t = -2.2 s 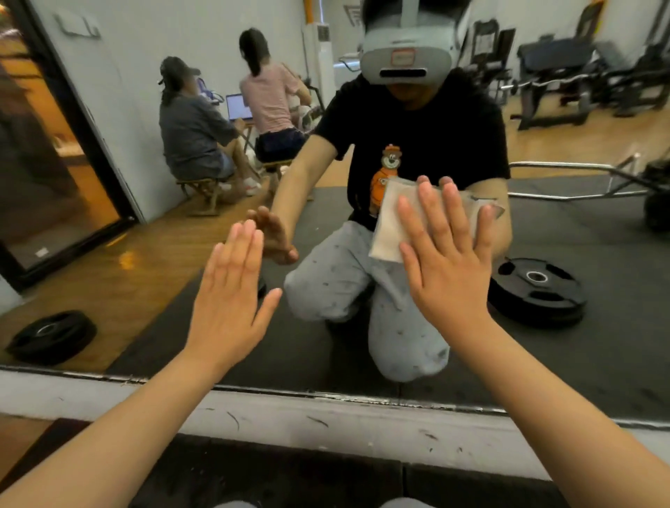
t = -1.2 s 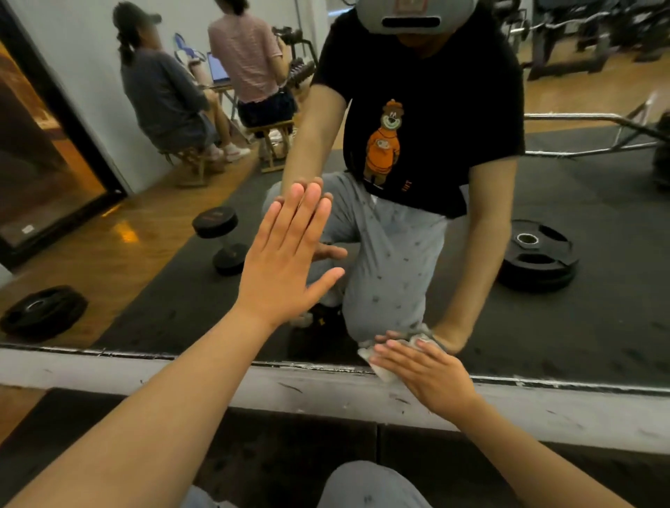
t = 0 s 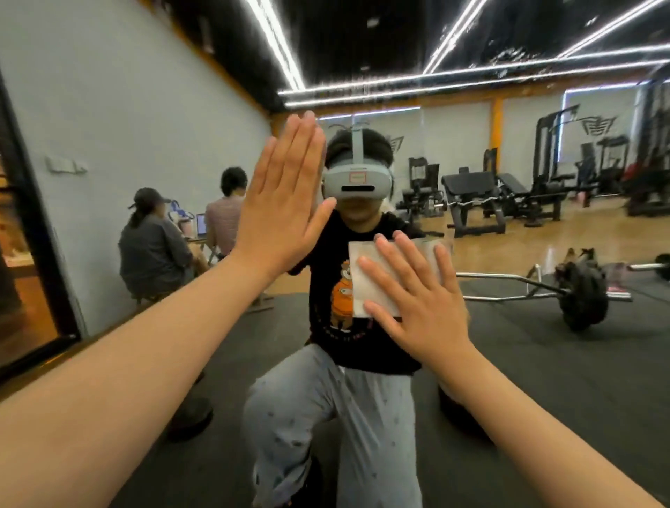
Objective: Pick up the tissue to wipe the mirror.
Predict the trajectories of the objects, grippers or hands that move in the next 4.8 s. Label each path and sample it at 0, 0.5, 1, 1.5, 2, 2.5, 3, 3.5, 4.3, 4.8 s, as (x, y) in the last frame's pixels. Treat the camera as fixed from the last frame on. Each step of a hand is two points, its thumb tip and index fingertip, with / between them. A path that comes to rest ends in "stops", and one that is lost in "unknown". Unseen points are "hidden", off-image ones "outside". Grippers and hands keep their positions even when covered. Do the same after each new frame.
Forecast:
white folded tissue: (396, 278) (382, 25) outside outside outside outside outside outside outside outside
left hand: (331, 191)/(311, 124) (317, 2)/outside outside outside outside outside outside outside outside outside
right hand: (369, 294)/(368, 251) (345, 58)/outside outside outside outside outside outside outside outside outside

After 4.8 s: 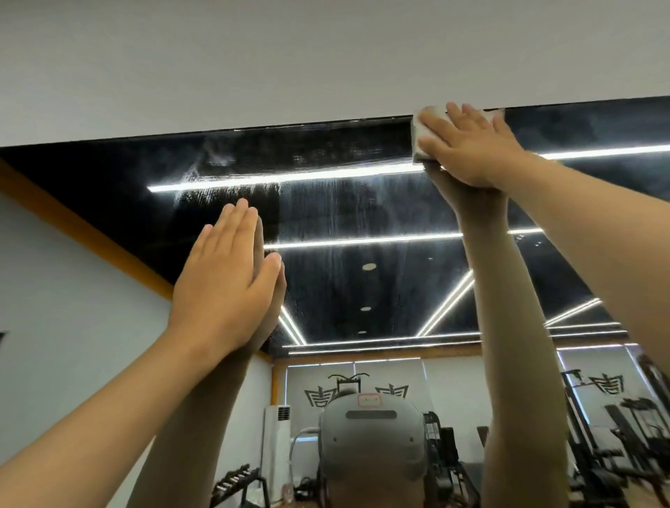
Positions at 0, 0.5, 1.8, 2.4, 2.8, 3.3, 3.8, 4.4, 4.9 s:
white folded tissue: (456, 134) (342, 156) (317, 281) (446, 164) (456, 244) (402, 350) outside (551, 479) outside
left hand: (271, 249)/(252, 198) (209, 258)/(193, 203) (217, 267)/(190, 218) (215, 267)/(188, 217) (206, 295)/(187, 230) (144, 438)/(127, 350) (126, 444)/(139, 357) (139, 462)/(148, 369) outside
right hand: (424, 137)/(423, 108) (311, 156)/(318, 122) (286, 305)/(283, 249) (415, 170)/(415, 138) (429, 254)/(427, 208) (357, 360)/(377, 297) outside/(211, 460) (500, 481)/(512, 392) outside

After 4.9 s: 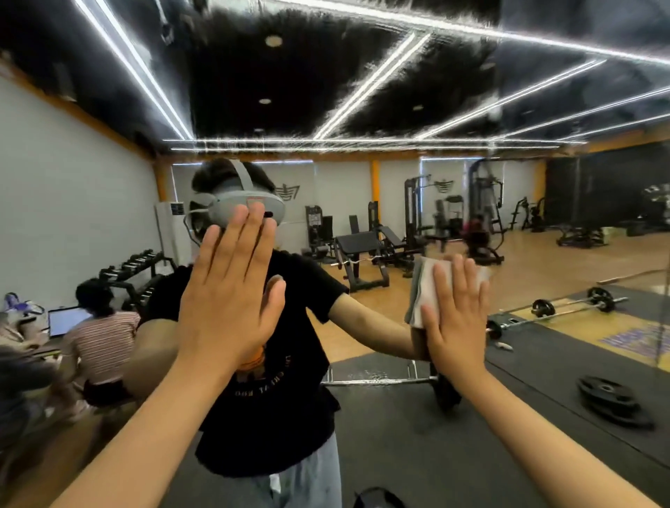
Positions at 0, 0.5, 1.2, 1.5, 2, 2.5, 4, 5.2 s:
white folded tissue: (451, 296) (425, 184) (356, 149) (333, 192) (317, 358) (287, 259) (481, 386) (299, 462)
left hand: (279, 274)/(262, 210) (276, 272)/(261, 211) (273, 271)/(262, 211) (259, 265)/(241, 206) (228, 335)/(194, 288) (220, 335)/(194, 287) (296, 425)/(275, 377) (225, 452)/(196, 407)
right hand: (427, 297)/(440, 257) (402, 189)/(420, 146) (328, 158)/(334, 111) (303, 200)/(310, 152) (290, 373)/(284, 327) (254, 269)/(261, 220) (460, 394)/(467, 359) (284, 481)/(274, 441)

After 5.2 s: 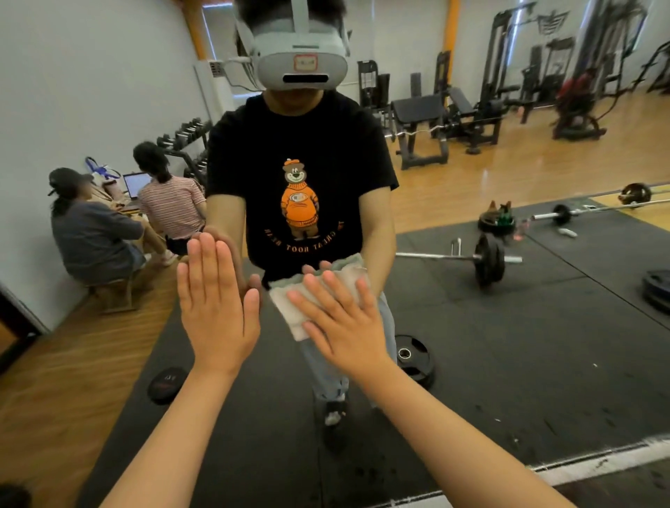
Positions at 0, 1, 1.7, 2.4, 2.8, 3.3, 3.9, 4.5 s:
white folded tissue: (322, 299) (307, 292) (316, 324) (328, 349) (480, 299) (469, 318) (492, 344) (345, 384)
left hand: (250, 282)/(214, 238) (257, 276)/(208, 233) (263, 343)/(233, 299) (287, 339)/(271, 298) (302, 344)/(282, 304) (343, 355)/(324, 325) (340, 384)/(323, 358) (313, 412)/(298, 386)
right hand: (309, 312)/(298, 278) (284, 312)/(271, 276) (291, 352)/(280, 316) (308, 366)/(299, 338) (453, 302)/(475, 269) (447, 328)/(453, 292) (466, 345)/(484, 317) (326, 394)/(327, 371)

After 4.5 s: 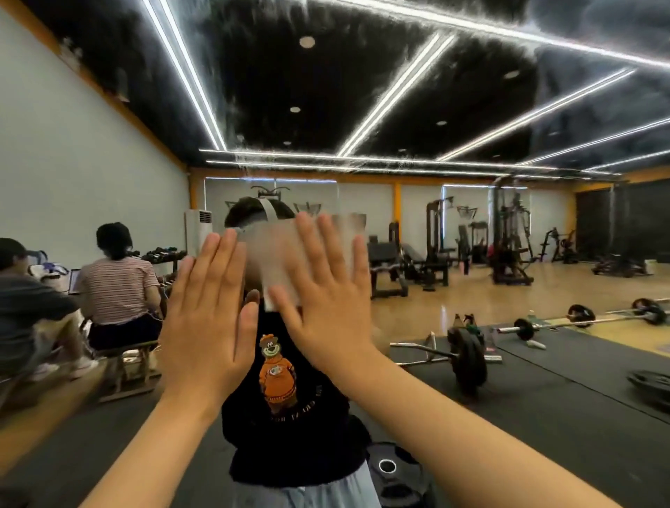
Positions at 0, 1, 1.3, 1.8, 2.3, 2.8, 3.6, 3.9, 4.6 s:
white folded tissue: (309, 262) (404, 378) (463, 292) (491, 378) (509, 215) (506, 416) (335, 489) outside outside
left hand: (252, 292)/(236, 238) (270, 299)/(233, 237) (271, 299)/(230, 236) (274, 302)/(230, 238) (277, 307)/(236, 242) (285, 441)/(266, 385) (259, 438)/(231, 383) (268, 433)/(229, 382) outside/(337, 472)
right hand: (277, 281)/(283, 229) (377, 400)/(374, 351) (437, 295)/(443, 252) (464, 385)/(470, 341) (480, 221)/(495, 180) (473, 424)/(486, 381) outside/(305, 471) outside outside/(423, 500)

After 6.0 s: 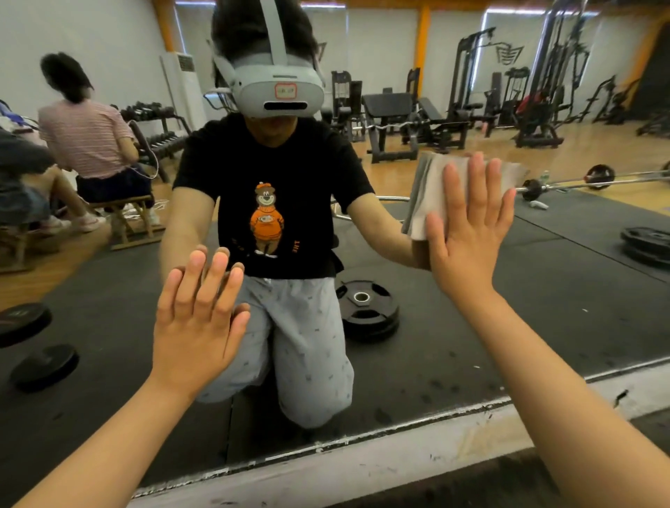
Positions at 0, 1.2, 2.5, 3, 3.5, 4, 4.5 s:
white folded tissue: (465, 199) (273, 361) (338, 399) (301, 417) (265, 435) (415, 384) (541, 329)
left hand: (243, 300)/(231, 257) (209, 344)/(194, 304) (213, 346)/(198, 305) (212, 347)/(196, 305) (213, 346)/(195, 308) (303, 352)/(319, 310) (463, 263)/(489, 223)
right hand: (436, 207)/(456, 163) (240, 372)/(248, 338) (327, 401)/(341, 371) unknown

